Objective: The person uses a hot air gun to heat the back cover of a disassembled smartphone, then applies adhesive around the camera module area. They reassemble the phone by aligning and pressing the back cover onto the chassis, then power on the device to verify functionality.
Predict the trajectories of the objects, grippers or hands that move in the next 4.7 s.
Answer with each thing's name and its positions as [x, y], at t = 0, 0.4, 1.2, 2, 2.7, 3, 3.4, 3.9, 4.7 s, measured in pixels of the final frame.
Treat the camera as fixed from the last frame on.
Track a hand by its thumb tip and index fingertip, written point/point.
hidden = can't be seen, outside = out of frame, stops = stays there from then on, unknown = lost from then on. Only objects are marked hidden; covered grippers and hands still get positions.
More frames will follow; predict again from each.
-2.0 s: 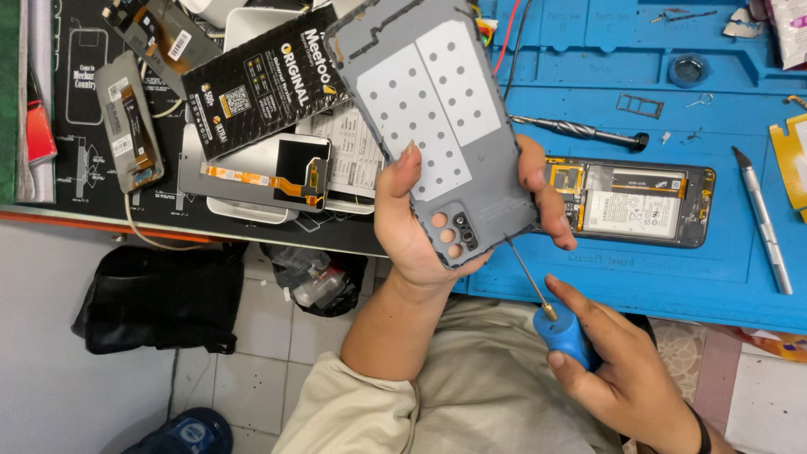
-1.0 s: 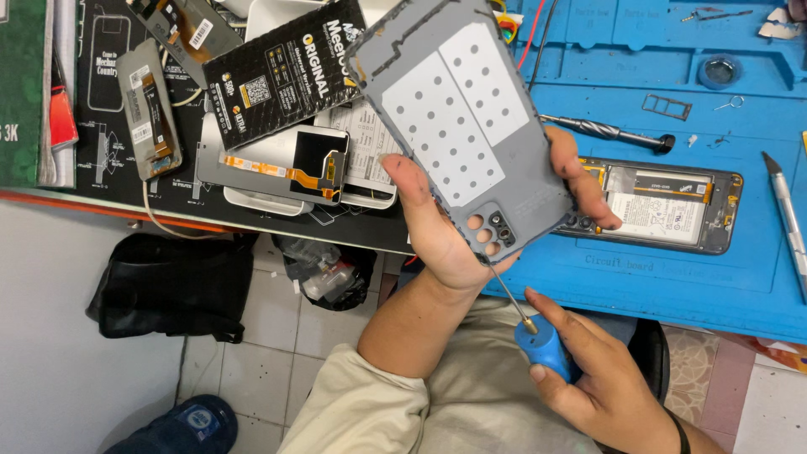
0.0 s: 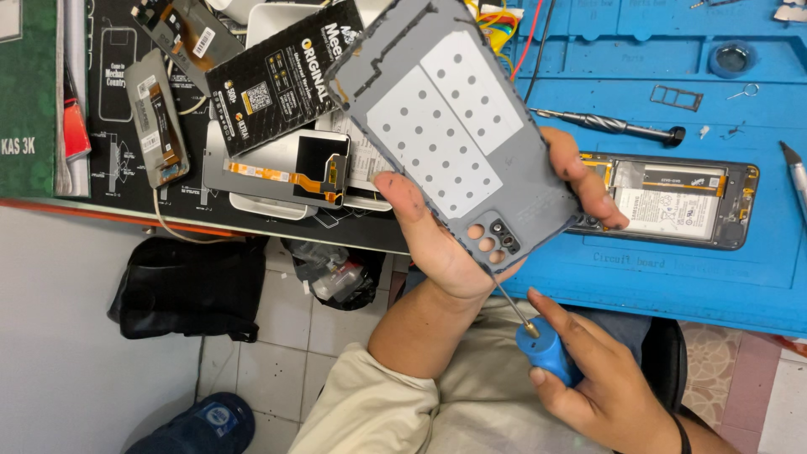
gray phone back cover: [451, 131] [462, 138] [430, 136] [448, 133] [478, 171] [487, 177] [510, 184] [513, 186] [537, 195]
blue rotary tool with metal rod: [545, 351] [537, 345] [547, 351] [584, 343] [611, 317] [564, 331] [564, 330] [569, 332] [552, 329]
left hand: [366, 186]/[550, 193] [378, 205]/[561, 202] [340, 196]/[528, 200] [365, 176]/[542, 177] [376, 180]/[484, 117] [376, 183]/[489, 126] [397, 183]/[514, 134] [412, 193]/[519, 139] [371, 206]/[550, 158]
right hand: [537, 372]/[537, 297] [529, 368]/[534, 289] [539, 379]/[538, 298] [571, 372]/[567, 291] [592, 343]/[602, 257] [552, 355]/[554, 285] [549, 352]/[554, 284] [554, 354]/[564, 287] [543, 354]/[551, 291]

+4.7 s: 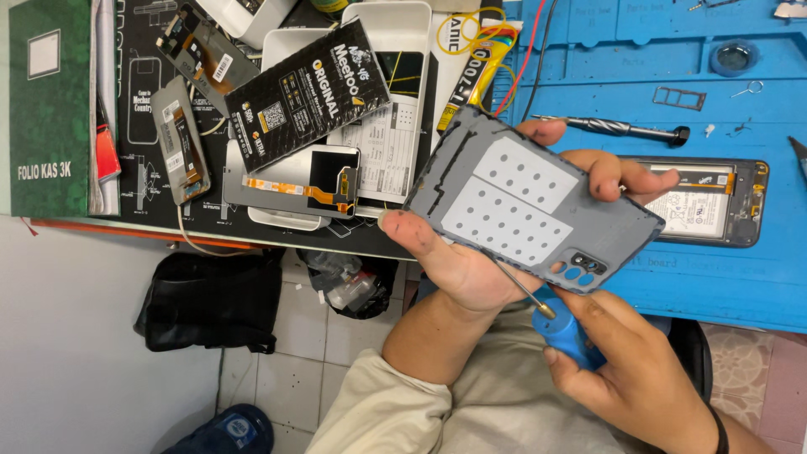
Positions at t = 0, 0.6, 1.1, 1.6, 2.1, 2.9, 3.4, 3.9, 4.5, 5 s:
gray phone back cover: [530, 202] [507, 192] [507, 195] [521, 201] [647, 236] [537, 142] [549, 156] [543, 153] [562, 154] [540, 142]
blue rotary tool with metal rod: [561, 330] [569, 331] [676, 335] [650, 322] outside [746, 300] [749, 306] [737, 311] [715, 327] [693, 323]
left hand: [370, 219]/[539, 165] [358, 193]/[514, 153] [378, 166]/[532, 139] [419, 169]/[549, 144] [475, 156]/[622, 224] [503, 217]/[577, 173] [513, 212]/[568, 185] [514, 206]/[561, 193] [526, 206]/[572, 193] [519, 196]/[584, 186]
right hand: [553, 356]/[558, 292] [559, 356]/[563, 289] [669, 366]/[662, 285] [637, 337]/[615, 273] [797, 263]/[785, 189] [740, 331]/[717, 235] [738, 329]/[718, 240] [729, 334]/[708, 249] [708, 345]/[684, 263] [680, 354]/[667, 264]

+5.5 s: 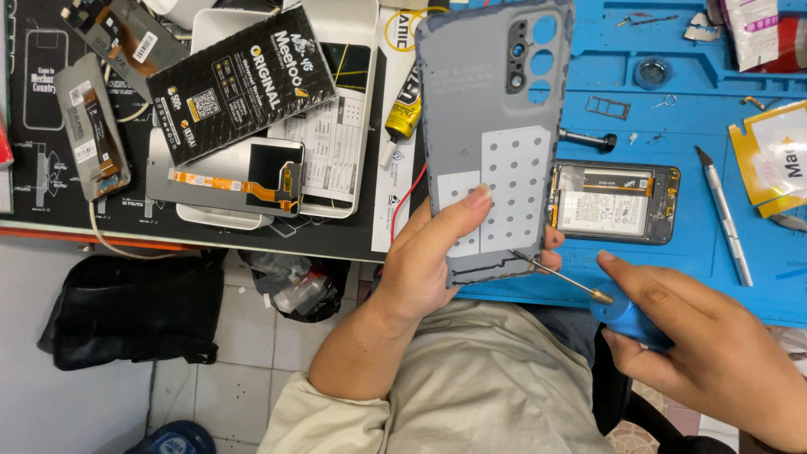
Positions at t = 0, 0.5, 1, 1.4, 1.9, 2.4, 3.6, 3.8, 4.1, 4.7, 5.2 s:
gray phone back cover: [494, 143] [480, 141] [489, 142] [452, 140] [409, 146] [378, 140] [399, 149] [399, 147] [403, 146] [400, 147] [395, 148]
blue rotary tool with metal rod: [625, 315] [623, 315] [615, 316] [611, 314] [590, 313] [594, 333] [558, 328] [555, 329] [548, 332] stops
left hand: [475, 194]/[536, 186] [462, 186]/[526, 183] [473, 193]/[534, 187] [457, 189]/[517, 180] [449, 200]/[513, 181] [429, 218]/[495, 186] [418, 215]/[502, 204] [416, 214]/[501, 204] [418, 208]/[501, 212] [411, 208]/[503, 209] [410, 211]/[500, 214]
right hand: [612, 343]/[604, 261] [609, 343]/[605, 259] [607, 343]/[600, 261] [596, 335]/[603, 259] [571, 336]/[584, 260] [577, 357]/[589, 274] [546, 350]/[555, 272] [543, 353]/[551, 274] [537, 356]/[543, 277] [532, 360]/[535, 282] [535, 354]/[545, 278]

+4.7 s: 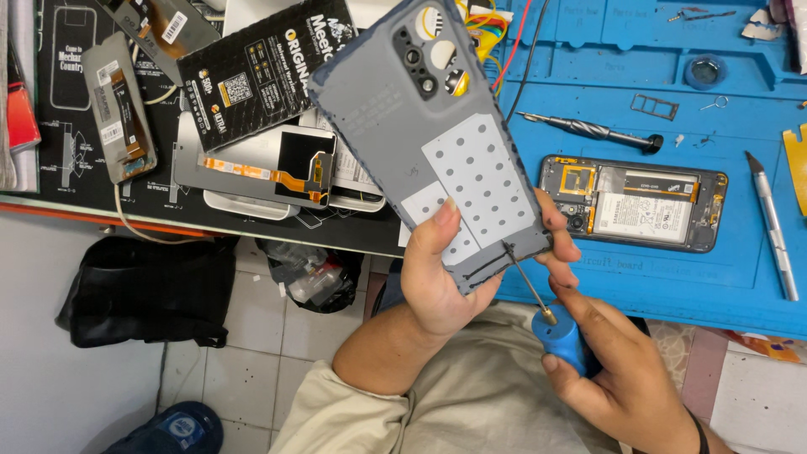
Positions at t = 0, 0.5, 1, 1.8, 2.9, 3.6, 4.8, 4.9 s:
gray phone back cover: [431, 139] [426, 140] [425, 141] [427, 138] [422, 143] [415, 150] [435, 142] [435, 142]
blue rotary tool with metal rod: [561, 338] [565, 336] [559, 336] [560, 356] [530, 352] [522, 353] [535, 351] [531, 352]
left hand: [440, 202]/[534, 208] [439, 205]/[531, 213] [432, 206]/[534, 211] [397, 202]/[528, 201] [366, 215]/[520, 213] [362, 227]/[516, 212] [364, 204]/[526, 198] [373, 199]/[526, 195]
right hand: [550, 364]/[557, 285] [552, 358]/[568, 281] [548, 358]/[563, 282] [551, 385]/[548, 300] [522, 380]/[522, 298] [515, 383]/[512, 298] [530, 380]/[525, 294] [525, 379]/[520, 294]

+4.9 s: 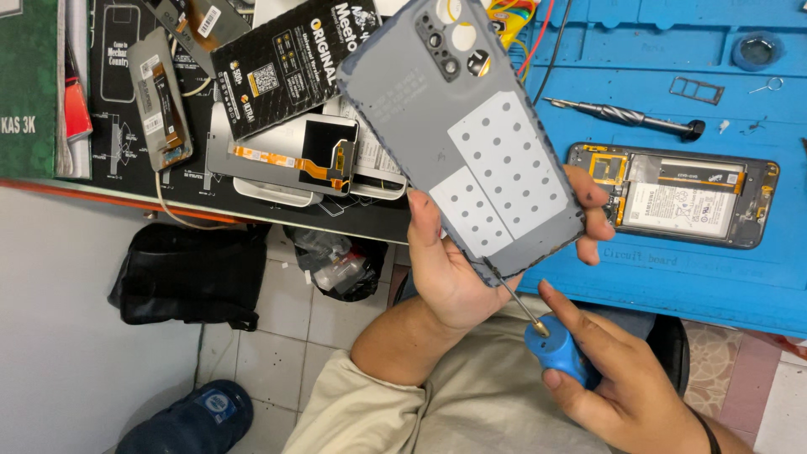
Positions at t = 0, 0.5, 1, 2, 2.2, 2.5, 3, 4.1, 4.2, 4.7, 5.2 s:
gray phone back cover: [460, 130] [469, 132] [444, 130] [476, 128] [480, 130] [473, 144] [463, 141] [452, 171] [448, 169] [452, 165] [471, 170]
blue rotary tool with metal rod: [556, 349] [549, 349] [590, 353] [580, 348] [573, 343] [567, 344] [560, 347] [553, 342] stops
left hand: [395, 188]/[556, 186] [404, 198]/[566, 204] [463, 222]/[555, 168] [482, 220]/[576, 155] [483, 219]/[568, 120] [492, 225]/[559, 126] [491, 243]/[555, 128] [425, 240]/[509, 158] [421, 235]/[504, 154] [412, 223]/[511, 153] [431, 227]/[533, 165]
right hand: [548, 377]/[547, 290] [539, 377]/[542, 291] [584, 383]/[570, 301] [574, 378]/[565, 295] [563, 371]/[559, 289] [556, 373]/[551, 289] [550, 373]/[548, 289] [539, 365]/[549, 283] [537, 366]/[547, 284] stops

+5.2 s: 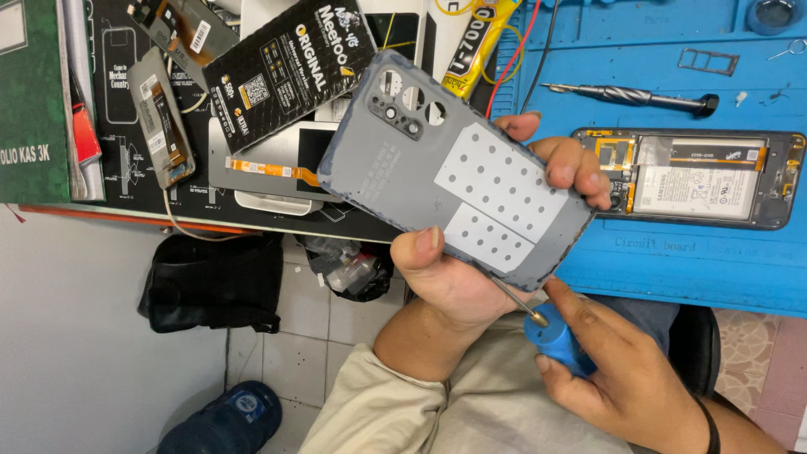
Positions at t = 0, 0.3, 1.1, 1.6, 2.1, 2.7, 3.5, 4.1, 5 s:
gray phone back cover: [454, 170] [435, 162] [438, 160] [423, 153] [479, 89] [482, 101] [482, 101] [482, 101] [473, 97]
blue rotary tool with metal rod: [556, 337] [565, 341] [568, 342] [580, 345] [647, 344] [617, 399] [716, 399] [680, 382] [614, 416]
left hand: [413, 235]/[519, 160] [392, 234]/[502, 152] [403, 235]/[518, 159] [414, 199]/[484, 103] [505, 114]/[440, 36] [531, 392]/[522, 377] [406, 324]/[401, 321] [331, 247]/[332, 244] [485, 169]/[432, 113]
right hand: [543, 360]/[550, 282] [551, 363]/[553, 283] [554, 364]/[553, 283] [571, 373]/[560, 291] [634, 361]/[624, 284] [582, 406]/[586, 406] [662, 393]/[670, 384] [650, 385]/[648, 375] [595, 380]/[580, 396]

